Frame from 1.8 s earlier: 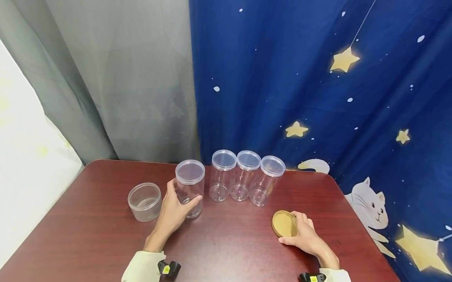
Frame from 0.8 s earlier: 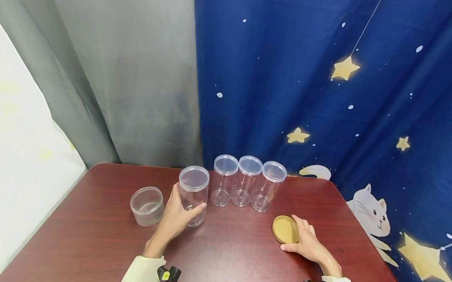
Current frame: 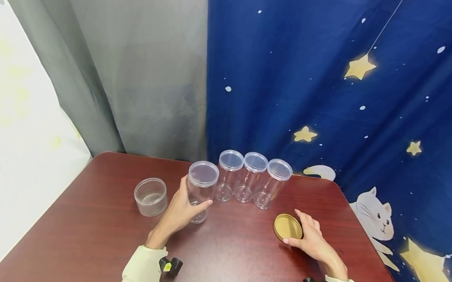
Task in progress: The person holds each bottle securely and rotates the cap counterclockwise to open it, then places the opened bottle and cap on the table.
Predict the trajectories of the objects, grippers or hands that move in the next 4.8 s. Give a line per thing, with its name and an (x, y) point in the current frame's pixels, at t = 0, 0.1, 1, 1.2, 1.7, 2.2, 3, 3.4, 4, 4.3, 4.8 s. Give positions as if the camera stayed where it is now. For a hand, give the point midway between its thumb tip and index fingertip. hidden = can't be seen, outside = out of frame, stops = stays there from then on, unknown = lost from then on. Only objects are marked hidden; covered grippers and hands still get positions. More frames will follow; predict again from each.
tall clear plastic jar: (201, 195) (201, 196) (206, 202) (208, 204) (211, 206) (217, 210) (232, 215) (233, 216) (233, 221) stops
clear plastic lid: (203, 173) (205, 173) (213, 181) (215, 184) (219, 186) (226, 192) (244, 206) (245, 207) (244, 212) stops
left hand: (198, 188) (198, 188) (206, 196) (208, 197) (212, 200) (217, 204) (231, 216) (234, 218) (234, 221) stops
right hand: (286, 226) (285, 226) (271, 216) (265, 212) (247, 202) (235, 205) (234, 206) (234, 206) (232, 211) (232, 214) (236, 212)

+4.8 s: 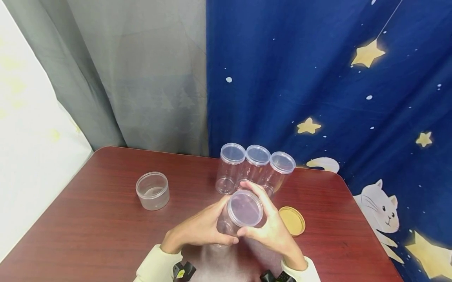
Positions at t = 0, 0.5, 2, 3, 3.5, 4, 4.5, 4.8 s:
tall clear plastic jar: (235, 219) (232, 207) (236, 223) (235, 215) (235, 215) (235, 218) (236, 221) (236, 224)
clear plastic lid: (245, 208) (241, 195) (245, 206) (244, 198) (243, 199) (243, 200) (244, 203) (245, 207)
left hand: (236, 219) (232, 207) (238, 217) (236, 211) (236, 211) (237, 213) (238, 215) (239, 218)

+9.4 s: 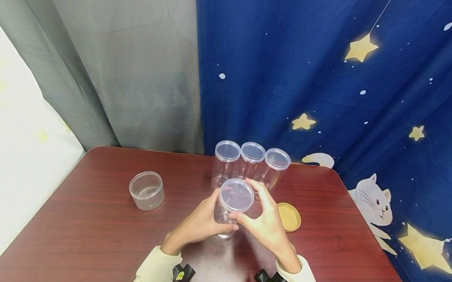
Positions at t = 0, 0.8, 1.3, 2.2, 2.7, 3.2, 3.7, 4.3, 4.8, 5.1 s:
tall clear plastic jar: (230, 211) (230, 215) (231, 218) (231, 220) (231, 212) (231, 213) (232, 214) (232, 217) stops
clear plastic lid: (237, 195) (237, 199) (238, 201) (238, 203) (239, 197) (240, 197) (239, 199) (240, 202) stops

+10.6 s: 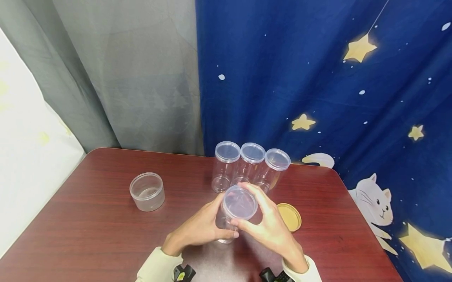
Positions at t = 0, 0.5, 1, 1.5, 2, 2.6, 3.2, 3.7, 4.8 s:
clear plastic lid: (240, 202) (241, 205) (241, 208) (242, 204) (242, 203) (242, 205) (242, 204) (242, 206) (249, 199)
right hand: (231, 203) (232, 206) (234, 208) (235, 203) (233, 204) (232, 205) (233, 204) (233, 207) (245, 200)

